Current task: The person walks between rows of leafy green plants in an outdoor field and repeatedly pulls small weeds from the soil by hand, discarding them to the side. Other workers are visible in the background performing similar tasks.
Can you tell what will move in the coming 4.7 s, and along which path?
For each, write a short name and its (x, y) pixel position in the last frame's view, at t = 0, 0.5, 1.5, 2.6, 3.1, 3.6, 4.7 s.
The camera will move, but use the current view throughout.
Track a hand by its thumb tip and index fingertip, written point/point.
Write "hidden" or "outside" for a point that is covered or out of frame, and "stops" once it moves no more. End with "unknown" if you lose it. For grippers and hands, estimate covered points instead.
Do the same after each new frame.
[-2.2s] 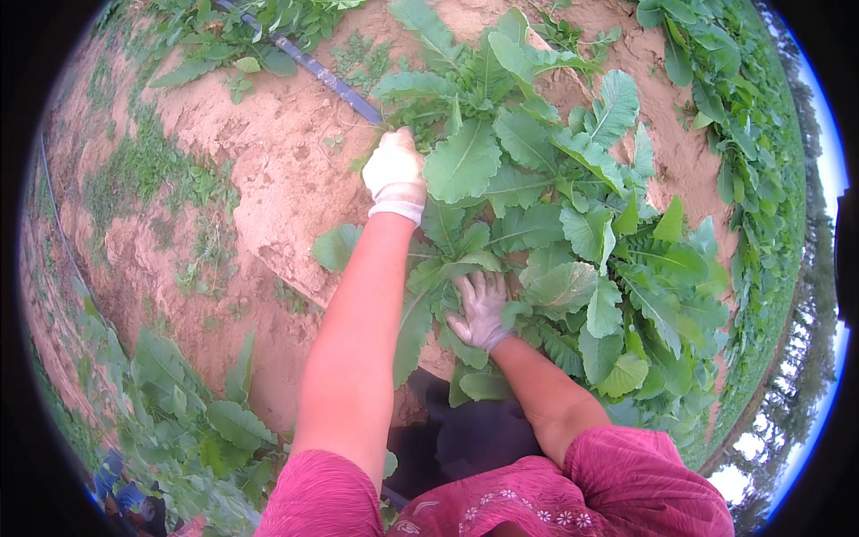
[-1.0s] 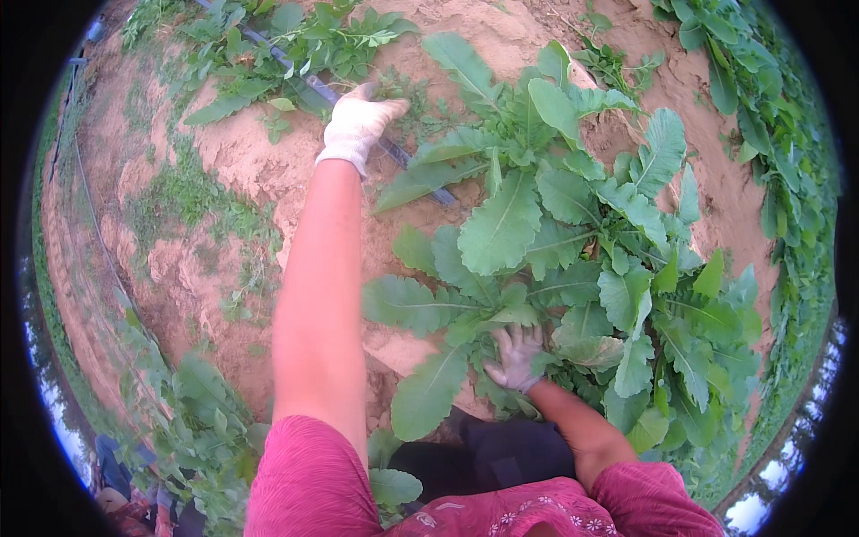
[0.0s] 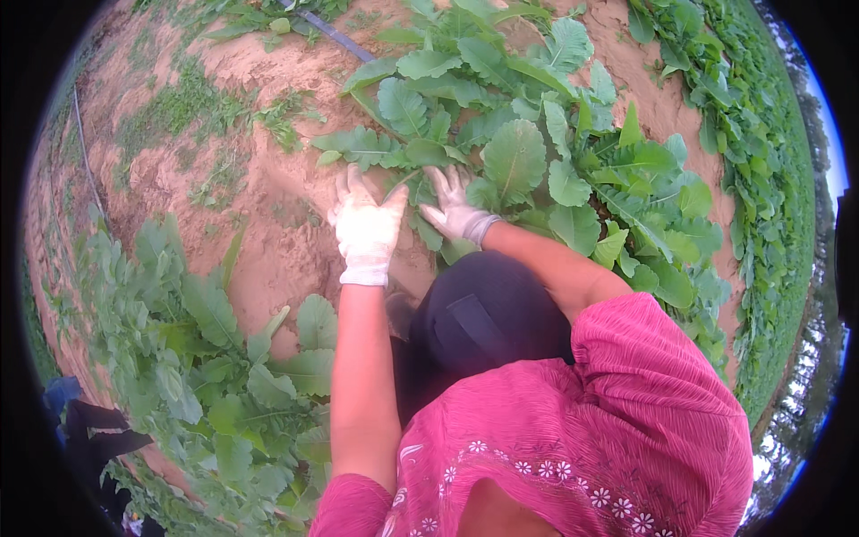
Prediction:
bushy small-leaved weed: hidden hidden (469, 178) (415, 81) (386, 132) hidden hidden
left hand: (395, 193)/(353, 167) (354, 275)/(338, 256) (291, 455)/(270, 436) (295, 486)/(274, 466) (285, 468)/(266, 449) (304, 472)/(287, 457) (324, 405)/(318, 405)
right hand: (423, 207)/(428, 170) (499, 147)/(507, 140) (496, 209)/(492, 202) (488, 157)/(504, 112) (608, 293)/(611, 285) (610, 276)/(615, 282) (360, 203)/(352, 155)

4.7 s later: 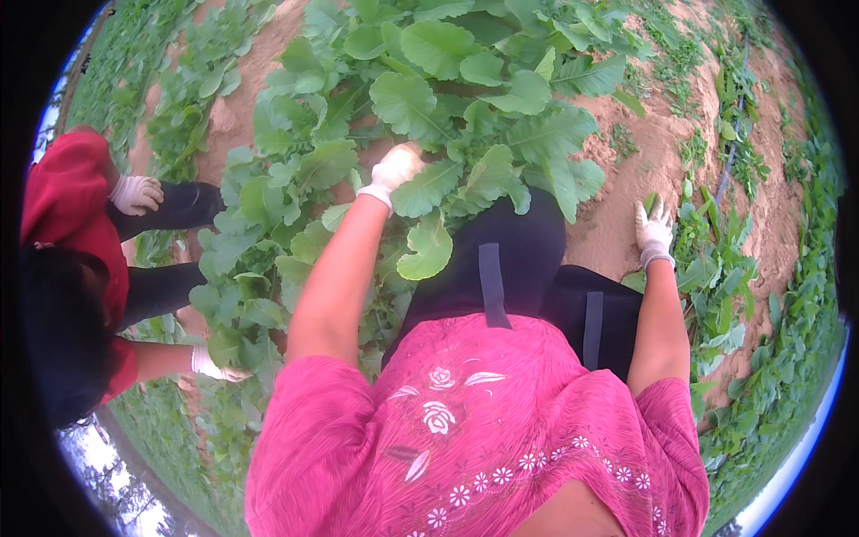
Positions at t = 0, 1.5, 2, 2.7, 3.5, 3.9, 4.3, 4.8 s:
long-stemmed leafy weed: hidden (600, 100) (647, 38) (680, 99) stops
left hand: (429, 167)/(420, 158) (582, 61)/(566, 59) (655, 64)/(642, 59) (475, 34)/(467, 29) (437, 13)/(425, 18) (436, 6)/(425, 9) (431, 12)/(424, 15) (434, 19)/(428, 16)

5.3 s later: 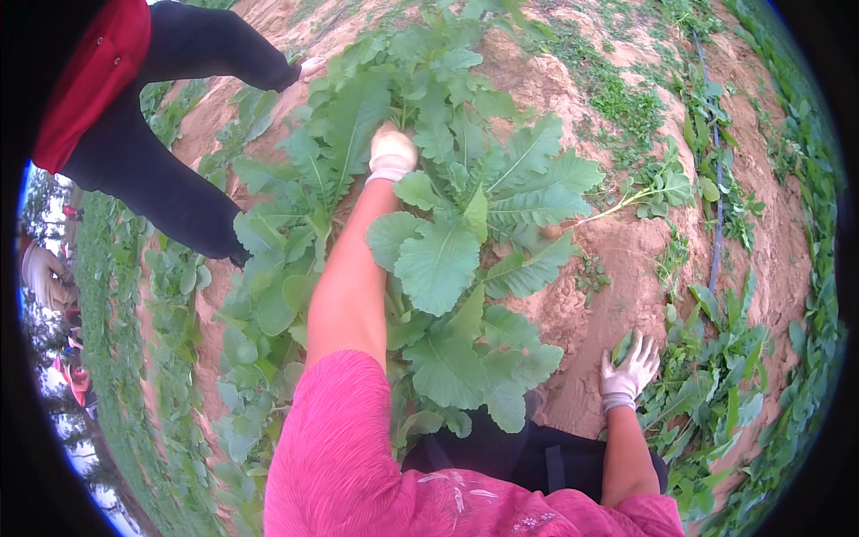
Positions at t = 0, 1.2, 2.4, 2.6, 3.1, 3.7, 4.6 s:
bunch of broad-leaved weeds: (376, 97) outside (671, 190) stops
small green weed sprig: hidden hidden hidden hidden hidden (709, 390) (712, 312)
left hand: (405, 134)/(394, 134) (684, 68)/(637, 16) (616, 310)/(626, 285) (650, 294)/(650, 259) (658, 296)/(664, 264) (657, 295)/(655, 260) (649, 300)/(647, 265)
right hand: (607, 354)/(639, 330) (598, 345)/(633, 320) (689, 373)/(689, 370) (703, 365)/(709, 364) (694, 363)/(692, 361) (714, 404)/(714, 395) (724, 327)/(724, 325)

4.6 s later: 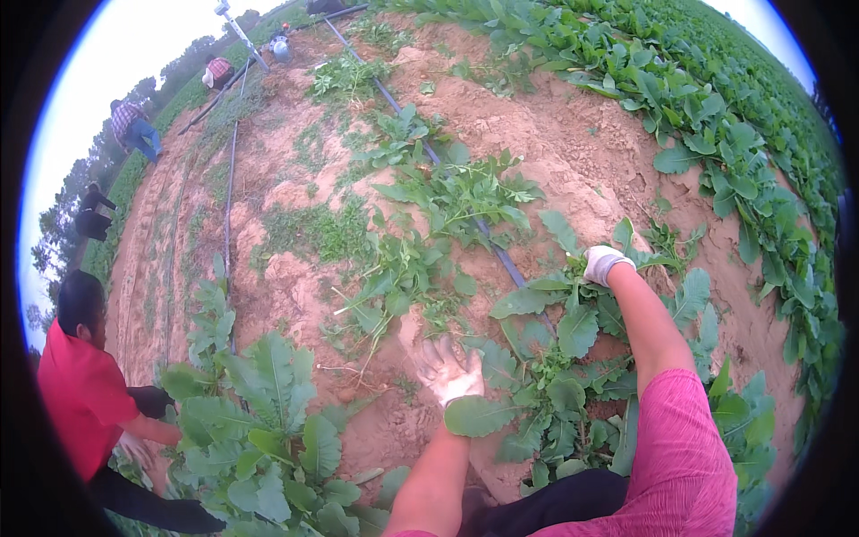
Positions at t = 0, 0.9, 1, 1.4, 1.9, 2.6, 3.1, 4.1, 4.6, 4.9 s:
small green weed sprig: (574, 268) (520, 238) (520, 238) (520, 238) (520, 238) (520, 238) hidden hidden hidden hidden
left hand: (477, 356)/(444, 339) (468, 353)/(441, 336) (469, 353)/(443, 336) (474, 353)/(445, 336) (473, 353)/(444, 336) (475, 354)/(445, 336) (477, 354)/(446, 336) (377, 500)/(361, 483) (392, 485)/(390, 472) (385, 517)/(374, 504)
right hand: (590, 271)/(592, 265) (553, 254)/(557, 251) (563, 278)/(573, 270) (584, 291)/(584, 285) (547, 235)/(549, 227) (549, 251)/(561, 252) (526, 263)/(531, 266) (572, 269)/(570, 246) (490, 386)/(484, 357) (492, 457)/(477, 437)

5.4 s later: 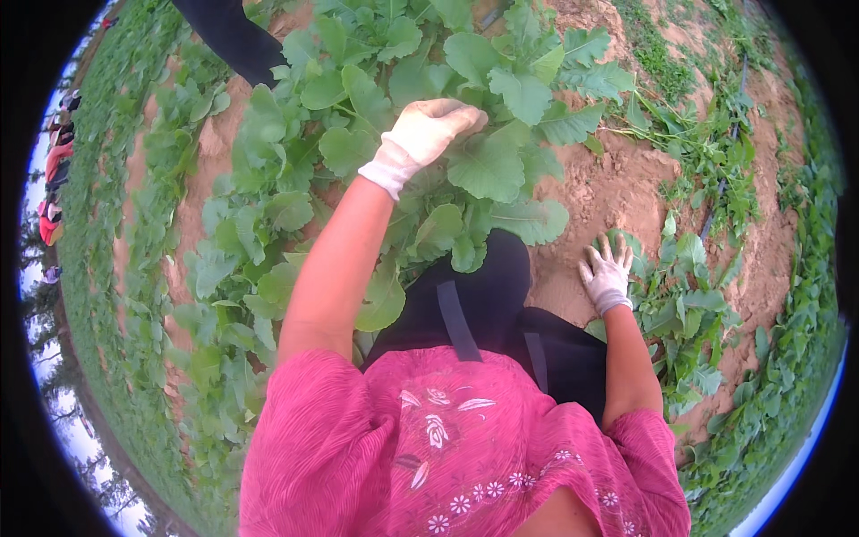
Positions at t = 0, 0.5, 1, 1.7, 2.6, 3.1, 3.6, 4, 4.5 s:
left hand: (464, 124)/(467, 122) (470, 148)/(466, 131) (461, 172)/(465, 165) (314, 232)/(311, 221) (331, 237)/(312, 212) (329, 237)/(314, 209) (221, 279)/(227, 256) (134, 258)/(146, 243) unknown
right hand: (582, 265)/(590, 249) (586, 263)/(591, 247) (589, 262)/(594, 245) (588, 263)/(592, 247) (575, 305)/(581, 275) (571, 291)/(577, 263) (662, 450)/(658, 441) outside (591, 524)/(594, 510)

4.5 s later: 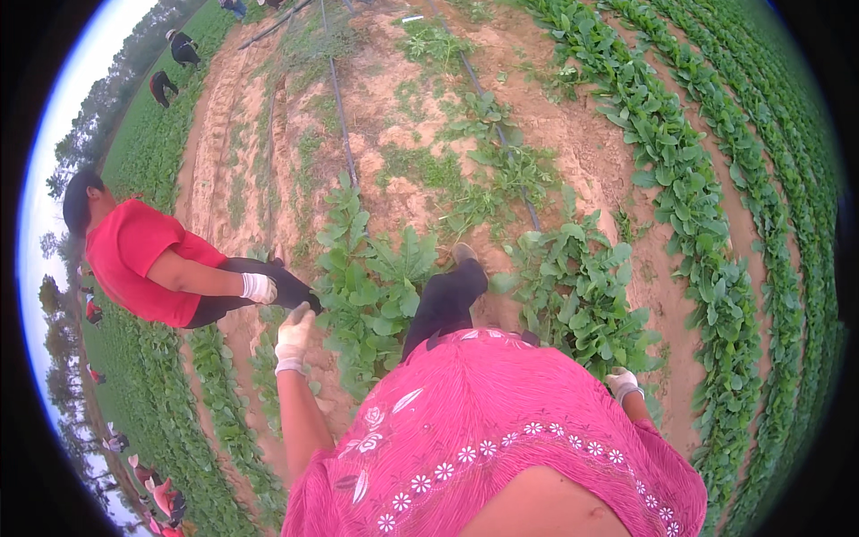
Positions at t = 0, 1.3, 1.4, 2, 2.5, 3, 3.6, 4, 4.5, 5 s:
left hand: (313, 320)/(308, 315) (350, 184)/(350, 191) (353, 164)/(352, 171) outside (332, 40)/(333, 52) outside outside outside outside outside
right hand: (607, 378)/(611, 372) (585, 203)/(591, 201) (574, 179)/(580, 179) (566, 59)/(571, 63) (512, 15)/(522, 21) (503, 12)/(516, 19) outside outside outside outside

